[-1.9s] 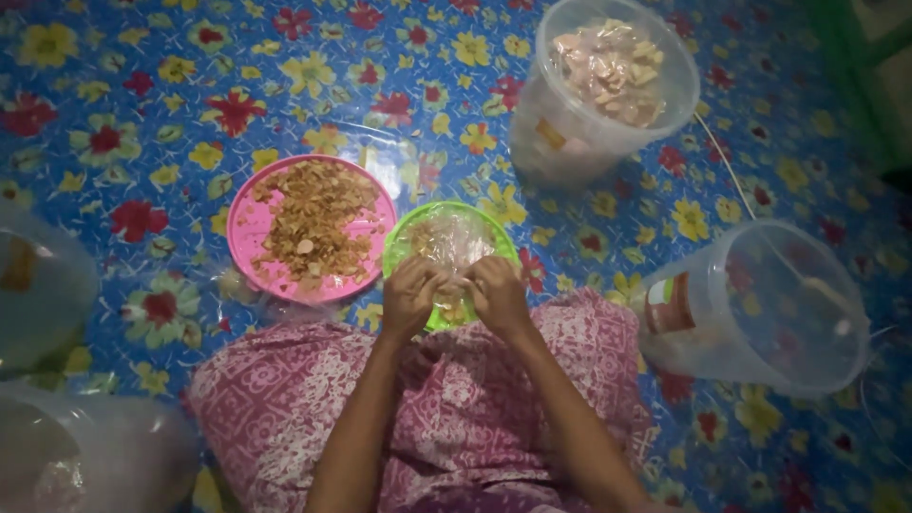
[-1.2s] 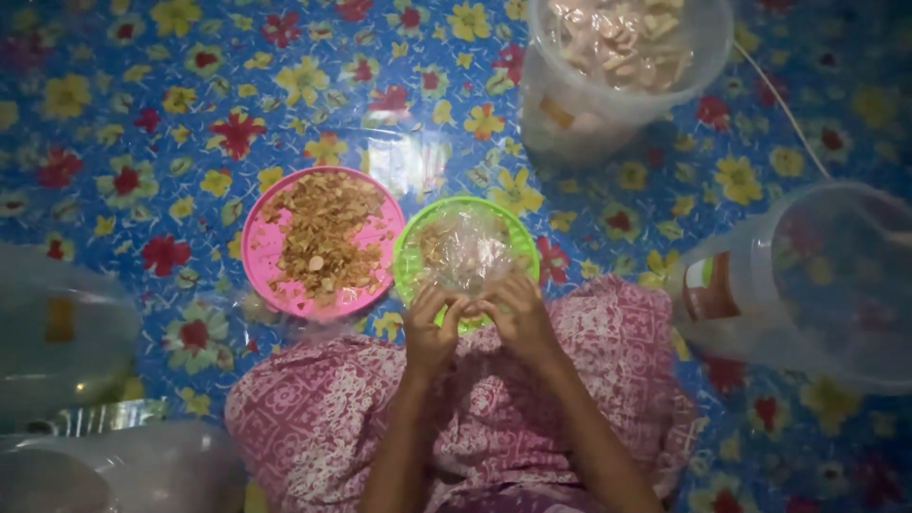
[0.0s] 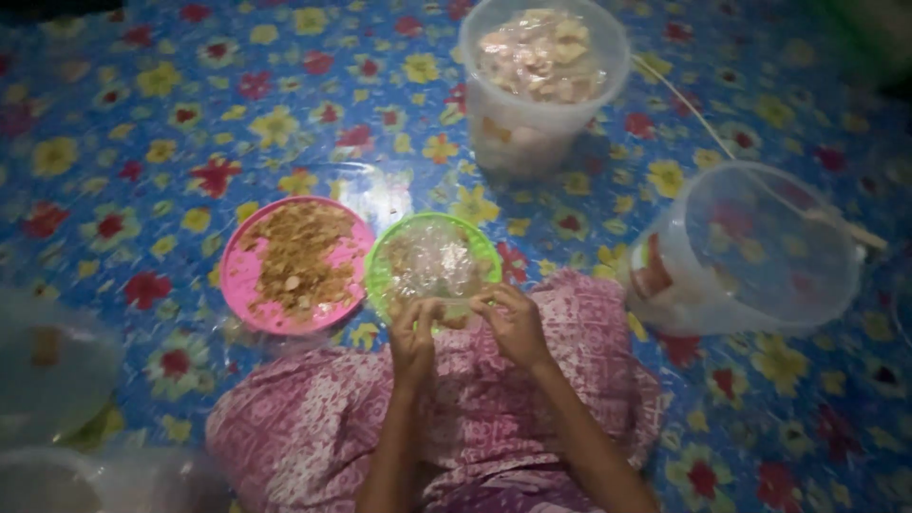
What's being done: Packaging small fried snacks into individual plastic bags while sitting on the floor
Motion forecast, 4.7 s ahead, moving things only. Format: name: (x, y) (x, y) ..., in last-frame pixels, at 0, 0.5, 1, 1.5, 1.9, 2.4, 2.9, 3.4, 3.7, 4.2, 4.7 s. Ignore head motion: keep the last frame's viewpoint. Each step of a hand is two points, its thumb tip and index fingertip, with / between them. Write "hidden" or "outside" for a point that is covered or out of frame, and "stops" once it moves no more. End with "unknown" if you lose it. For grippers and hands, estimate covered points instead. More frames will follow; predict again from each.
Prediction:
small clear plastic snack bag: (455, 311) (638, 247) (723, 271) stops
small clear plastic snack bag: hidden hidden hidden hidden (453, 261) (448, 260) (434, 276) (432, 302) (432, 314) (436, 320) (440, 311)
left hand: (431, 300)/(444, 302) (410, 304)/(417, 299) (418, 303)/(424, 298) (406, 290)/(410, 282) (401, 287)/(402, 281) (398, 287)/(399, 281) (401, 287)/(399, 276) (423, 301)/(421, 298) (427, 306)/(427, 304) (429, 308)/(428, 311) (421, 298)/(418, 308)
right hand: (473, 304)/(477, 306) (663, 239)/(662, 244) (802, 246)/(799, 240) (669, 207)/(668, 198) (466, 256)/(461, 238) (461, 241)/(463, 236) (464, 261)/(463, 262) (444, 310)/(440, 289) (434, 313)/(437, 308) (439, 315)/(444, 308) (457, 308)/(463, 305)

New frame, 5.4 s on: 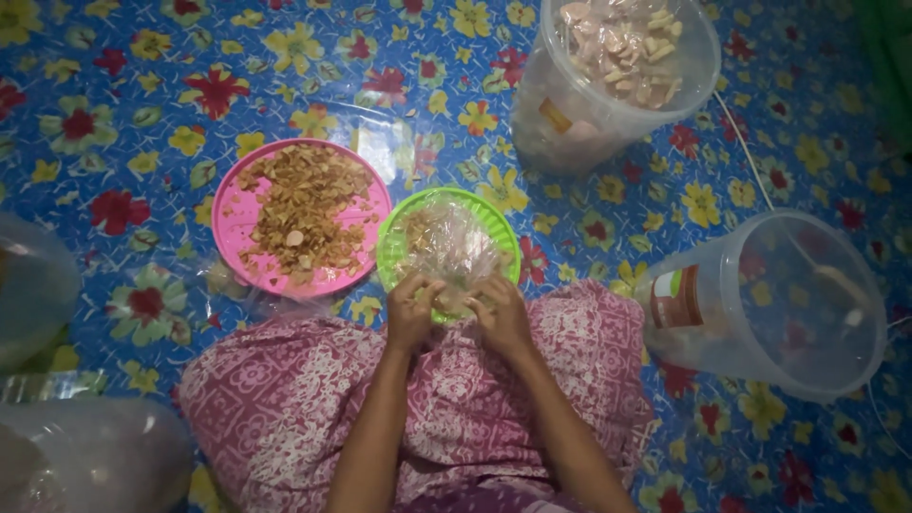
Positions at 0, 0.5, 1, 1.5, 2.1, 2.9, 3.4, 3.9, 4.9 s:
small clear plastic snack bag: (452, 301) (461, 295) (578, 278) (773, 322) hidden hidden hidden hidden hidden
small clear plastic snack bag: hidden hidden hidden hidden hidden (452, 245) (442, 247) (443, 270) (469, 283)
left hand: (446, 284)/(442, 293) (437, 285)/(439, 297) (430, 279)/(440, 286) (440, 280)/(446, 284) (436, 277)/(439, 279) (420, 267)/(426, 270) (419, 264)/(425, 267) (410, 261)/(415, 260) (457, 299)/(437, 261)
right hand: (466, 303)/(472, 301) (480, 307)/(487, 308) (622, 294)/(620, 293) (892, 326)/(894, 319) (770, 288)/(773, 280) (459, 252)/(461, 225) (451, 241)/(451, 228) (465, 243)/(465, 241) (528, 259)/(524, 264)

